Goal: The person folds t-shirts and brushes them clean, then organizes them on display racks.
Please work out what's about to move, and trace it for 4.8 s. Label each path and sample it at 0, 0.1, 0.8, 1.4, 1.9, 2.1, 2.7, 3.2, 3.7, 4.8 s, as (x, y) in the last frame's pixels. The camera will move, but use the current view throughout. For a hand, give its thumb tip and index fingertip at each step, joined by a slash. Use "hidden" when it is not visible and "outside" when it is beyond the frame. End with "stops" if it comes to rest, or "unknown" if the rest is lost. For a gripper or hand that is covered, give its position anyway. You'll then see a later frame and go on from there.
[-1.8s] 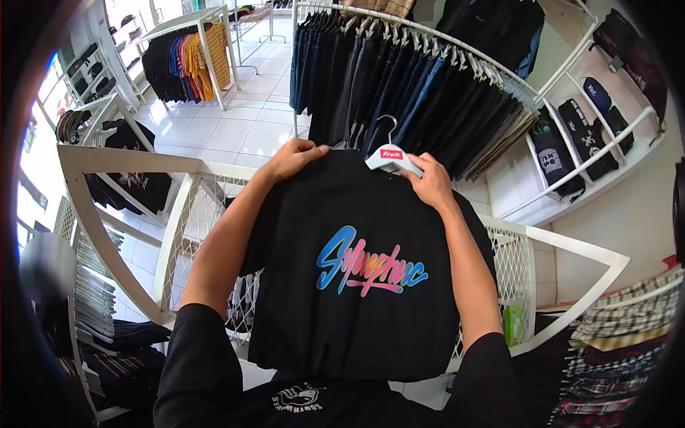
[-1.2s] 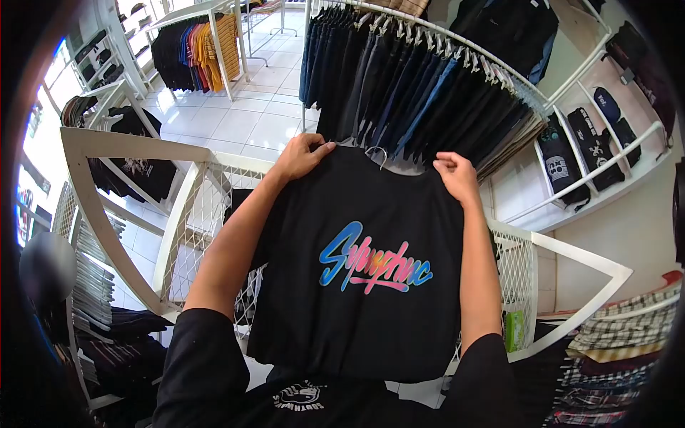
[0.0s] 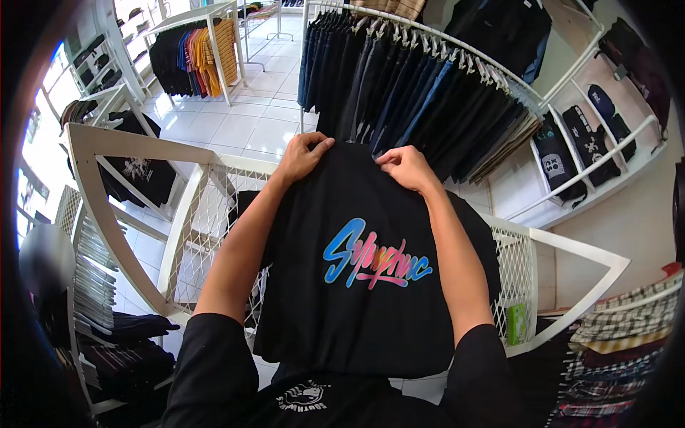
black t-shirt with colorful script logo: (369, 262) (368, 263) (368, 262) (359, 256) (368, 264) (367, 270) (365, 295) (369, 309) (373, 312) (352, 283)
left hand: (332, 140)/(327, 145) (332, 140)/(327, 143) (332, 141)/(324, 143) (341, 313)/(334, 290) (347, 331)/(321, 325) (341, 339)/(320, 335) (320, 393)/(313, 398) (344, 424)/(315, 408) outside/(358, 418) (299, 347)/(303, 339)
right hand: (385, 165)/(379, 159) (381, 171)/(374, 167) (430, 199)/(439, 192) (467, 250)/(474, 240) (444, 250)/(454, 254) (452, 275)/(462, 266) (368, 413)/(374, 407) (408, 415)/(407, 408) (438, 414)/(436, 412) (398, 357)/(407, 345)

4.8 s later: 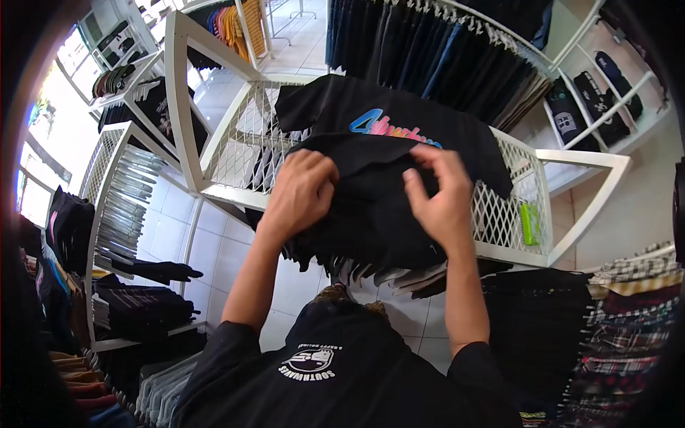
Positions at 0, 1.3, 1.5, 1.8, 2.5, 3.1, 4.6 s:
black t-shirt with colorful script logo: (375, 166) (381, 155) (391, 162) (397, 167) (387, 163) stops
white hanger with red label: hidden (382, 206) (384, 206) (387, 208) (211, 306) (129, 311) hidden
left hand: (325, 179)/(330, 169) (340, 205)/(328, 178) (337, 205)/(319, 172) (343, 230)/(311, 196) (207, 319)/(206, 307) (150, 317)/(143, 310) (139, 319)/(148, 312)
right hand: (413, 174)/(419, 155) (378, 228)/(392, 201) (403, 275)/(417, 254) (406, 289)/(408, 277) (324, 271)/(314, 256) (156, 319)/(157, 312) (149, 308)/(149, 300)

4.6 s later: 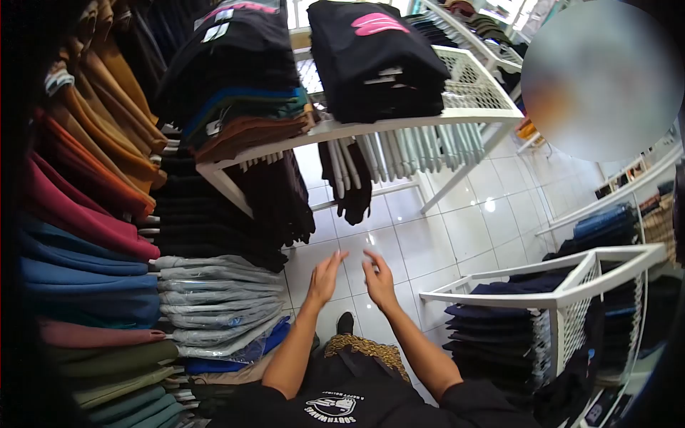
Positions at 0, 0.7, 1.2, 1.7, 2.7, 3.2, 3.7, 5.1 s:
black t-shirt with colorful script logo: (573, 374) (573, 374) (573, 374) (571, 372) (564, 390) (559, 393) (568, 398) (574, 382)
left hand: (336, 254)/(345, 253) (508, 381)/(504, 374) (580, 365)/(584, 355) (577, 355)/(579, 343) (559, 374)/(556, 365) (547, 368)/(543, 366) (579, 373)/(578, 367) (615, 332)/(616, 329)
right hand: (362, 262)/(364, 250) (532, 405)/(536, 401) (571, 406)/(571, 408) (566, 406)/(567, 408) outside outside (568, 423)/(570, 423) (603, 382)/(603, 383)

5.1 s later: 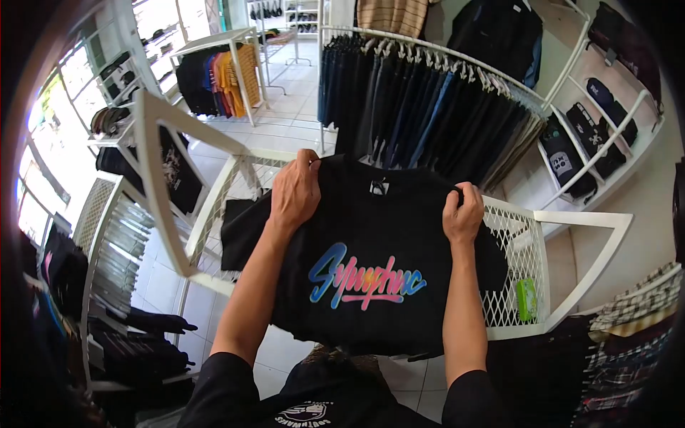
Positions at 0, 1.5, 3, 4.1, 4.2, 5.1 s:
black t-shirt with colorful script logo: (367, 267) (274, 410) outside (276, 409) (298, 415) (384, 228)
left hand: (315, 163)/(311, 160) (142, 388)/(135, 380) outside unknown
right hand: (454, 190)/(458, 188) (336, 408)/(331, 387) (304, 419)/(293, 409) (447, 361)/(448, 353) (475, 357)/(478, 350) (549, 165)/(546, 173)

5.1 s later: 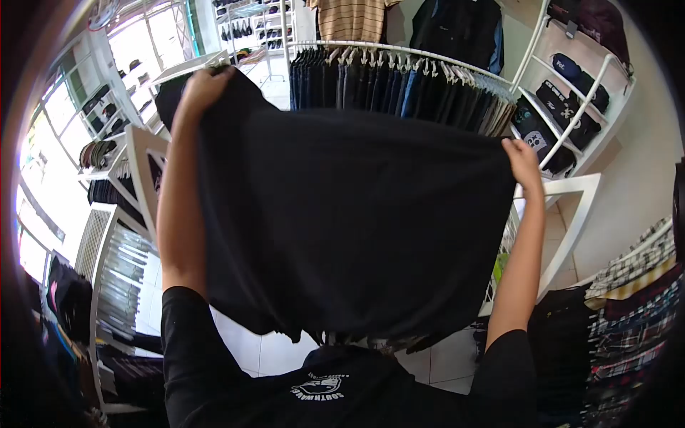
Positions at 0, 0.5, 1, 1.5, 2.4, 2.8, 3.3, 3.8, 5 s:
black t-shirt with colorful script logo: (348, 219) (348, 242) (342, 264) (324, 268) (301, 259) (300, 260) (292, 263) (292, 266) (302, 283)
left hand: (232, 68)/(220, 71) (269, 122)/(270, 135) (225, 187)/(229, 188) (244, 239)/(228, 225) (228, 186)/(230, 181) (238, 185)/(230, 177) (252, 223)/(240, 194) (255, 212)/(249, 192) (210, 279)/(203, 276)
right hand: (503, 140)/(503, 149) (459, 172)/(461, 173) (478, 217)/(480, 212) (392, 232)/(394, 218) (289, 227)/(289, 219) (290, 229)/(291, 222) (284, 218)/(285, 208) (269, 212)/(282, 188) (325, 319)/(324, 307)

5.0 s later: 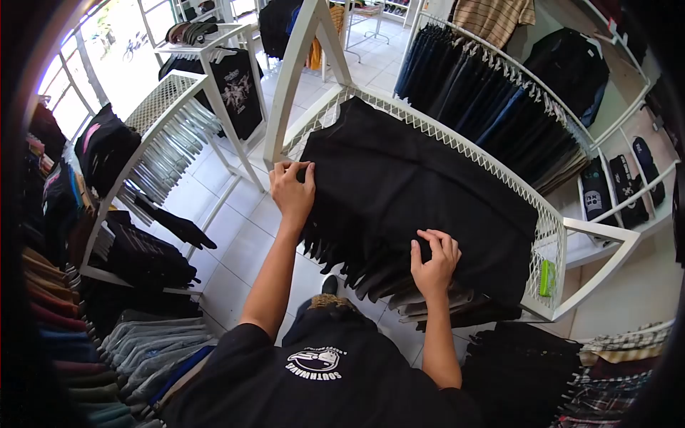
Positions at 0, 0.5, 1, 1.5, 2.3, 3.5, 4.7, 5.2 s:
black t-shirt with colorful script logo: (412, 203) (418, 207) (412, 207) (414, 205) (449, 223) (447, 185) (453, 186) (453, 192)
left hand: (313, 165)/(305, 161) (318, 168)/(316, 158) (317, 167)/(313, 159) (328, 226)/(320, 215) (294, 192)/(315, 188) (423, 192)/(420, 169) (473, 225)/(478, 206) (527, 261)/(528, 255)
right hand: (416, 244)/(421, 233) (411, 247)/(421, 233) (410, 245)/(421, 230) (404, 256)/(422, 232) (512, 303)/(516, 295) (526, 259)/(536, 264) (542, 218)/(542, 214) (533, 206)/(534, 204)

